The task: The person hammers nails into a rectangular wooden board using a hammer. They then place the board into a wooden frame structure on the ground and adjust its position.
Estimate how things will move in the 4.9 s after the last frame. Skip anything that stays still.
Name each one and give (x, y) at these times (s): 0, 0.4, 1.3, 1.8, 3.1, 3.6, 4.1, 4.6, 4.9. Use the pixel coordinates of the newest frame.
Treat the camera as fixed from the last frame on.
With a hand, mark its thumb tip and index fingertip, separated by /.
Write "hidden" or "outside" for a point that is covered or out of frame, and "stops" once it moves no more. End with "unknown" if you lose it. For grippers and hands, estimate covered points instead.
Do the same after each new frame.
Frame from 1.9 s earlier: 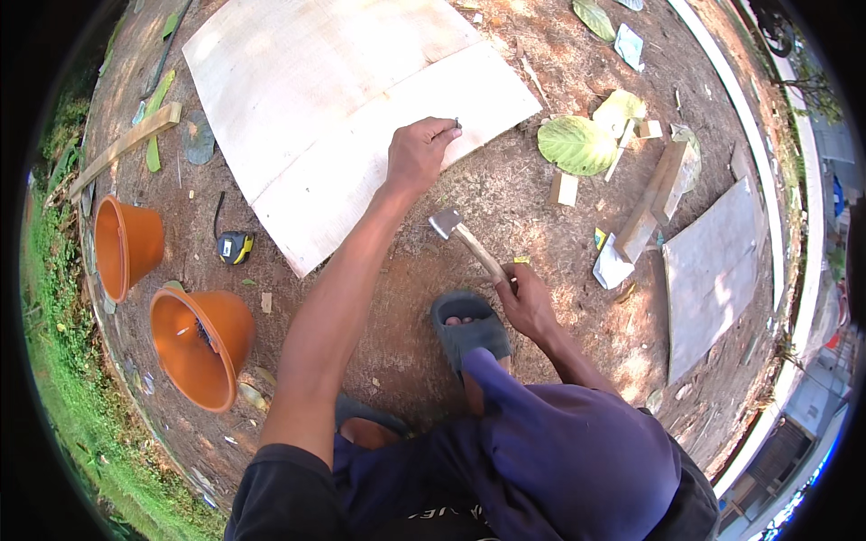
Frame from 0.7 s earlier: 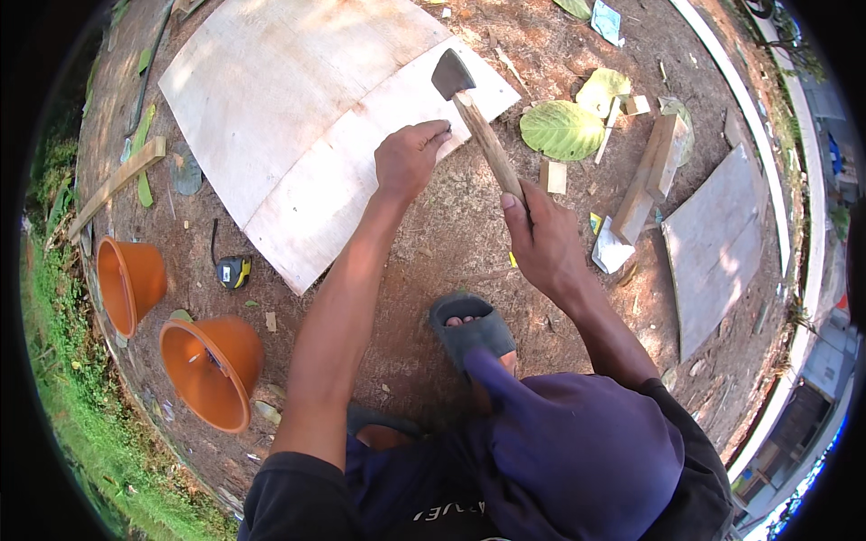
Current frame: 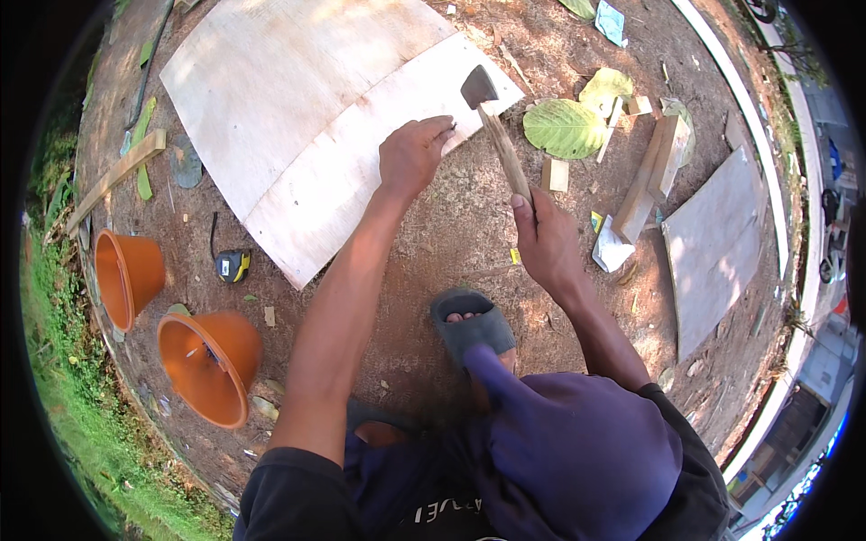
wooden-handled hatchet hammer: (501, 142) (481, 152) (480, 142) (591, 99) (692, 92) (722, 156) (661, 223) (536, 149) (487, 171)
left hand: (451, 133)/(450, 123) (452, 134)/(447, 127) (416, 121)/(408, 121) (407, 129)/(398, 131) (400, 126)/(391, 130) (395, 139)/(392, 130) (408, 126)/(399, 129) (390, 126)/(387, 123) (348, 160)/(354, 149)
right hand: (515, 203)/(523, 206) (499, 206)/(508, 215) (501, 199)/(514, 206) (534, 187)/(544, 180) (604, 190)/(576, 187) (604, 202)/(575, 193) (536, 208)/(535, 215) (521, 199)/(528, 204) (500, 209)/(509, 220)

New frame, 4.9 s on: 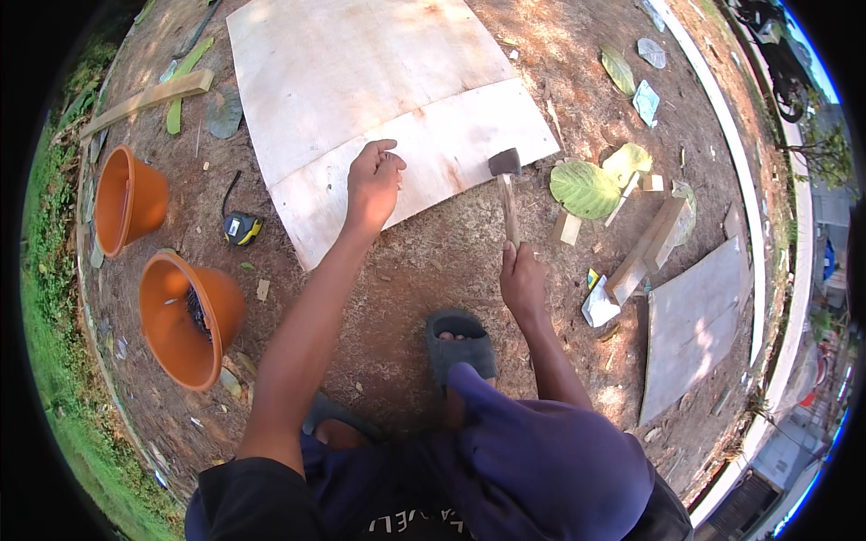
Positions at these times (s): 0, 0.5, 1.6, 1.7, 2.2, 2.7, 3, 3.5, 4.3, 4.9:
wooden-handled hatchet hammer: (509, 206) (476, 225) (448, 219) (431, 224) (453, 212) (499, 203) (435, 231) (450, 207) (458, 218) (496, 217)
left hand: (390, 157)/(397, 150) (391, 191)/(390, 186) (400, 201)/(379, 186) (400, 200)/(379, 185) (395, 201)/(376, 188) (352, 161)/(348, 144) (356, 161)/(355, 144) (354, 157)/(353, 144) (355, 162)/(356, 148) (352, 165)/(353, 151)
right hand: (512, 242)/(517, 255) (478, 267)/(482, 281) (456, 273)/(470, 272) (454, 273)/(468, 273) (459, 275)/(474, 272) (478, 278)/(486, 268) (456, 275)/(474, 277) (468, 261)/(484, 266) stops

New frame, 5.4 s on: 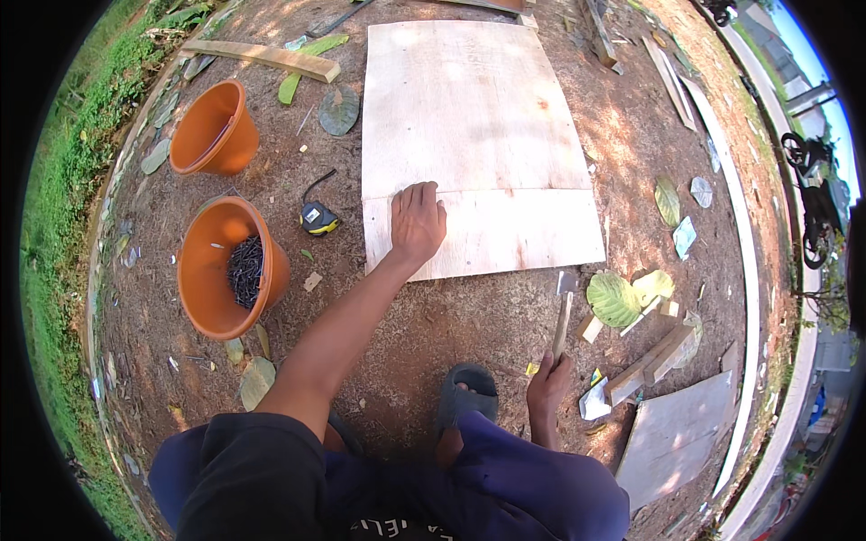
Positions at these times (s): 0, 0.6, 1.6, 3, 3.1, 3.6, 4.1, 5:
wooden-handled hatchet hammer: (563, 319) (564, 350) stops
plywood board with timber battens: (474, 149) (482, 143) (525, 148) (426, 175) (424, 181) (457, 188) (469, 196) (442, 143)
left hand: (433, 206)/(428, 186) (372, 202)/(356, 203) (349, 199)/(375, 203) (520, 334)/(504, 321) (475, 395)/(466, 379) (312, 209)/(291, 217) (341, 264)/(321, 257) (329, 200)/(317, 195)
right hand: (546, 352)/(552, 355) (592, 256)/(606, 252) (728, 223)/(718, 213) (416, 324)/(435, 293) (417, 331)/(430, 296) (451, 332)/(461, 307) (500, 330)/(515, 295) (535, 249)/(563, 229)

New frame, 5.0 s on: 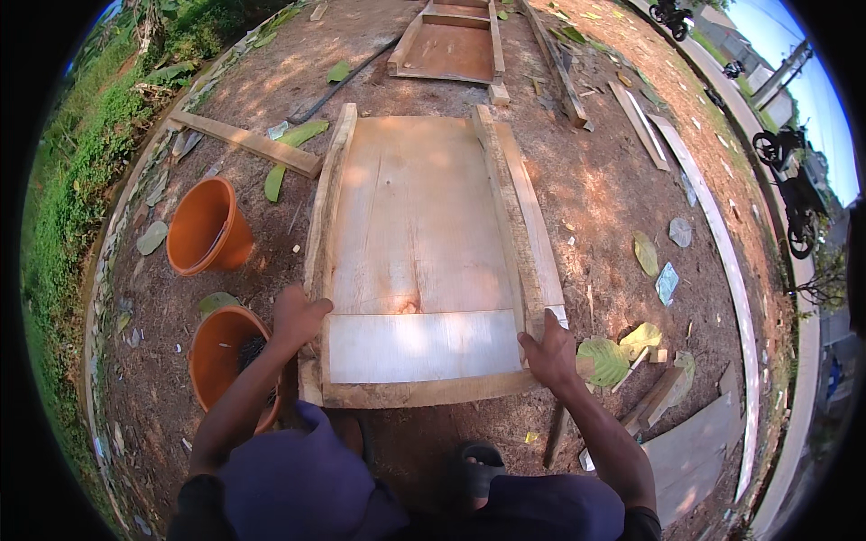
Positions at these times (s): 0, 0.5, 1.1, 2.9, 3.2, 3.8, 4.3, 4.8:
plywood board with timber battens: (430, 250) (446, 182) (433, 177) stops
long wooden beam: (246, 141) (246, 141) (246, 141) (246, 141) (246, 141) (249, 141) (243, 144) (224, 156)
left hand: (329, 304)/(317, 297) (361, 213)/(348, 214) (359, 208)/(348, 204) (286, 257)/(278, 258) (260, 254)/(253, 246) (308, 190)/(308, 169) (306, 192)/(311, 162) (262, 233)/(279, 203)
right hand: (524, 334)/(548, 311) (530, 253)/(556, 237) (500, 256)/(525, 244) (519, 290)/(529, 262) (502, 298)/(509, 264) (410, 301)/(421, 260) (418, 292)/(427, 251) (418, 298)/(424, 256)

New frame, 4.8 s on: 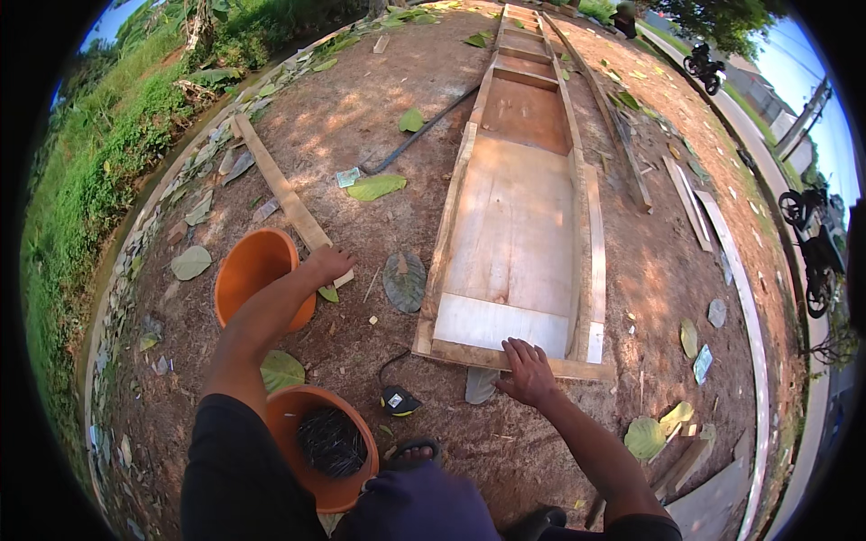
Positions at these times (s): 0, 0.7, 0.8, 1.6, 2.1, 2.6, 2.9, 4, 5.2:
plywood board with timber battens: (514, 246) (520, 249) (518, 249) (523, 255) (521, 261) (515, 253) (523, 268) (513, 257) (501, 260)
long wooden beam: (284, 193) (310, 201) (297, 207) (367, 319) (374, 339) (395, 273) (406, 248) stops
left hand: (326, 289)/(348, 260) (372, 273)/(384, 253) (357, 293)/(369, 275) (500, 459)/(517, 432) (513, 473)/(527, 454) (608, 416)/(612, 397) (569, 487)/(572, 472) (412, 288)/(390, 257) (390, 287)/(374, 266)
right hand: (497, 381)/(507, 342) (507, 376)/(518, 341) (505, 378)/(516, 346) (513, 369)/(525, 347) (531, 364)/(543, 342) (507, 358)/(522, 326) (494, 368)/(510, 343) (591, 337)/(616, 325) (589, 360)/(590, 367)

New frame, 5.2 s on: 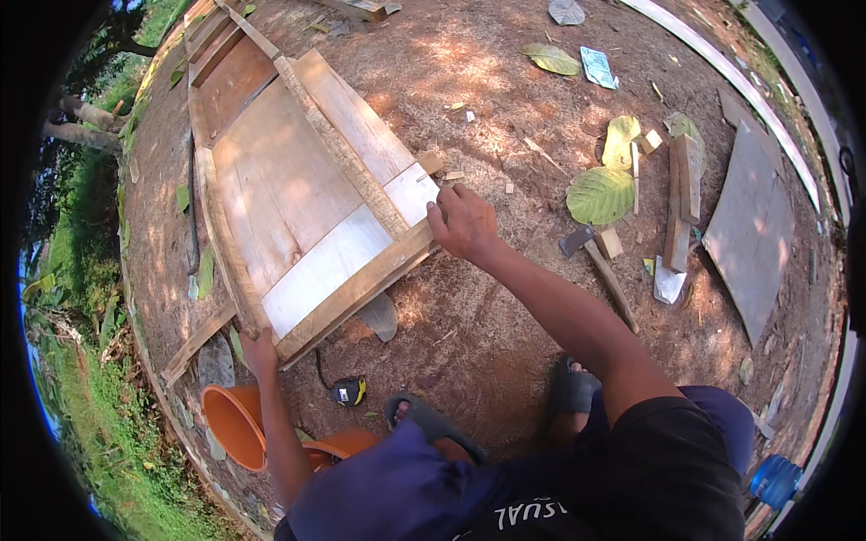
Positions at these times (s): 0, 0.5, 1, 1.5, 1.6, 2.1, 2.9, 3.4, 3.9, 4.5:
plywood board with timber battens: (309, 206) (295, 214) (299, 212) (303, 208) (306, 203) (309, 200) (312, 203) (305, 184) (284, 209) (287, 218)
long wooden beam: (223, 318) (223, 318) (222, 311) (224, 302) (226, 299) (230, 296) (236, 304) (243, 286) stops
left hand: (267, 327)/(250, 326) (271, 322)/(259, 327) (275, 331)/(264, 330) (284, 333)/(271, 332) (287, 330)/(273, 331) (284, 328)/(268, 331) (287, 324)/(276, 331) (288, 307)/(271, 316) (288, 307)/(271, 319) (288, 301)/(275, 311)
right hand: (431, 206)/(444, 208) (470, 176)/(465, 140) (449, 168)/(438, 147) (453, 166)/(447, 152) (457, 164)/(456, 151) (443, 187)/(458, 189) (445, 167)/(458, 176) (519, 146)/(536, 142) (633, 146)/(655, 137) (591, 118)/(602, 119)

